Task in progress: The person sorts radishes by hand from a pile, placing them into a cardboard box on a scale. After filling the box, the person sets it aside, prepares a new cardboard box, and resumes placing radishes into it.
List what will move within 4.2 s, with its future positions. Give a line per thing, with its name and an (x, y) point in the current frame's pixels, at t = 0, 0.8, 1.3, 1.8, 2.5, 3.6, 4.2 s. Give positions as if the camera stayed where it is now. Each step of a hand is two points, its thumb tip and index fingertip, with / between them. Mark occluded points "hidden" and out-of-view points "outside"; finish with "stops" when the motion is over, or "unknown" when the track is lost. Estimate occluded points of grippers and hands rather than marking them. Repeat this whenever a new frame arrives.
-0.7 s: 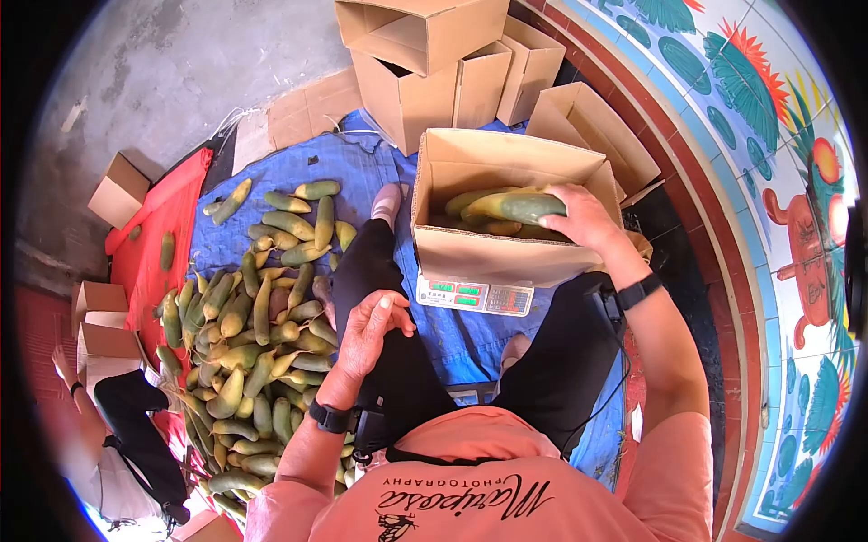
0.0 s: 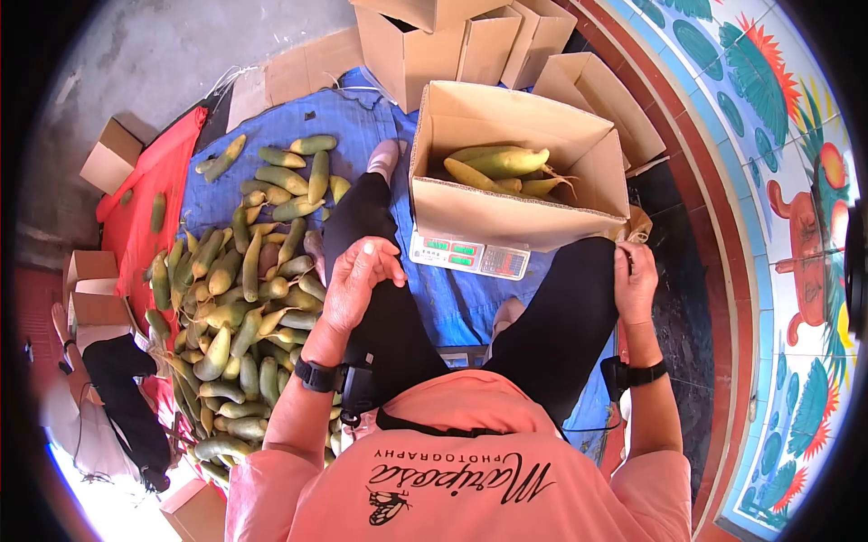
left hand: (370, 244)/(396, 251) (360, 243)/(393, 251) (356, 242)/(391, 250) (354, 243)/(392, 251) (335, 247)/(373, 254) (312, 389)/(302, 388) (315, 418)/(297, 414)
right hand: (621, 250)/(622, 245) (612, 252)/(613, 247) (611, 251)/(612, 246) (610, 251)/(611, 245) (609, 251)/(609, 244) (605, 246)/(603, 238) (604, 245)/(602, 238)

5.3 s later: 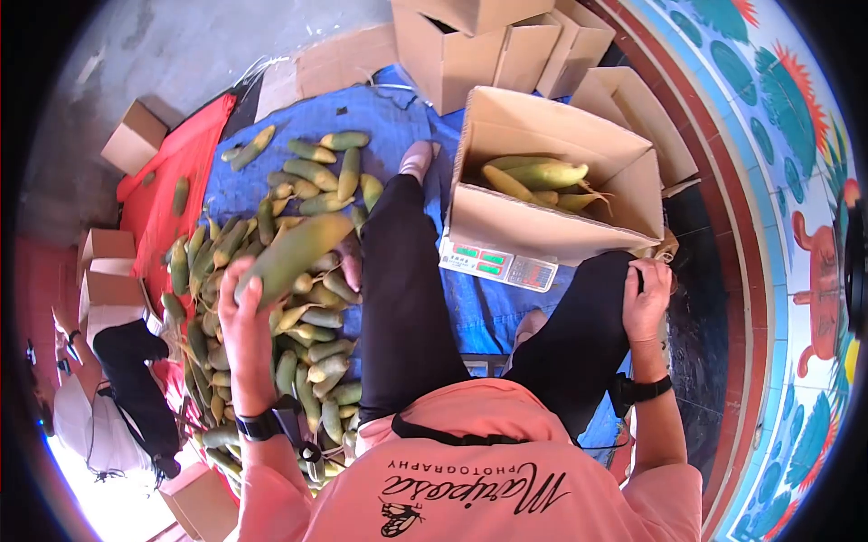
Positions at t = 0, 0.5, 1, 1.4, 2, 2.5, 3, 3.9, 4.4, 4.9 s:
thick green and yellow radish: (292, 256) (581, 169) (606, 189) (582, 193) (606, 168) (598, 199) (598, 199) (598, 199) (598, 199) hidden
left hand: (256, 281)/(255, 264) (567, 156)/(545, 132) (550, 180)/(547, 169) (467, 244)/(463, 232) (457, 246)/(449, 236) (462, 248)/(453, 239) (461, 246)/(452, 241) (456, 245)/(448, 239) (347, 233)/(365, 235) (312, 350)/(311, 351)
right hand: (635, 270)/(636, 264) (639, 273)/(641, 267) (642, 264)/(645, 260) (601, 194)/(594, 181) (605, 175)/(611, 145) (631, 179)/(630, 174) (649, 268)/(651, 269) (635, 271)/(639, 272) (636, 270)/(638, 270) (631, 265)/(632, 266)

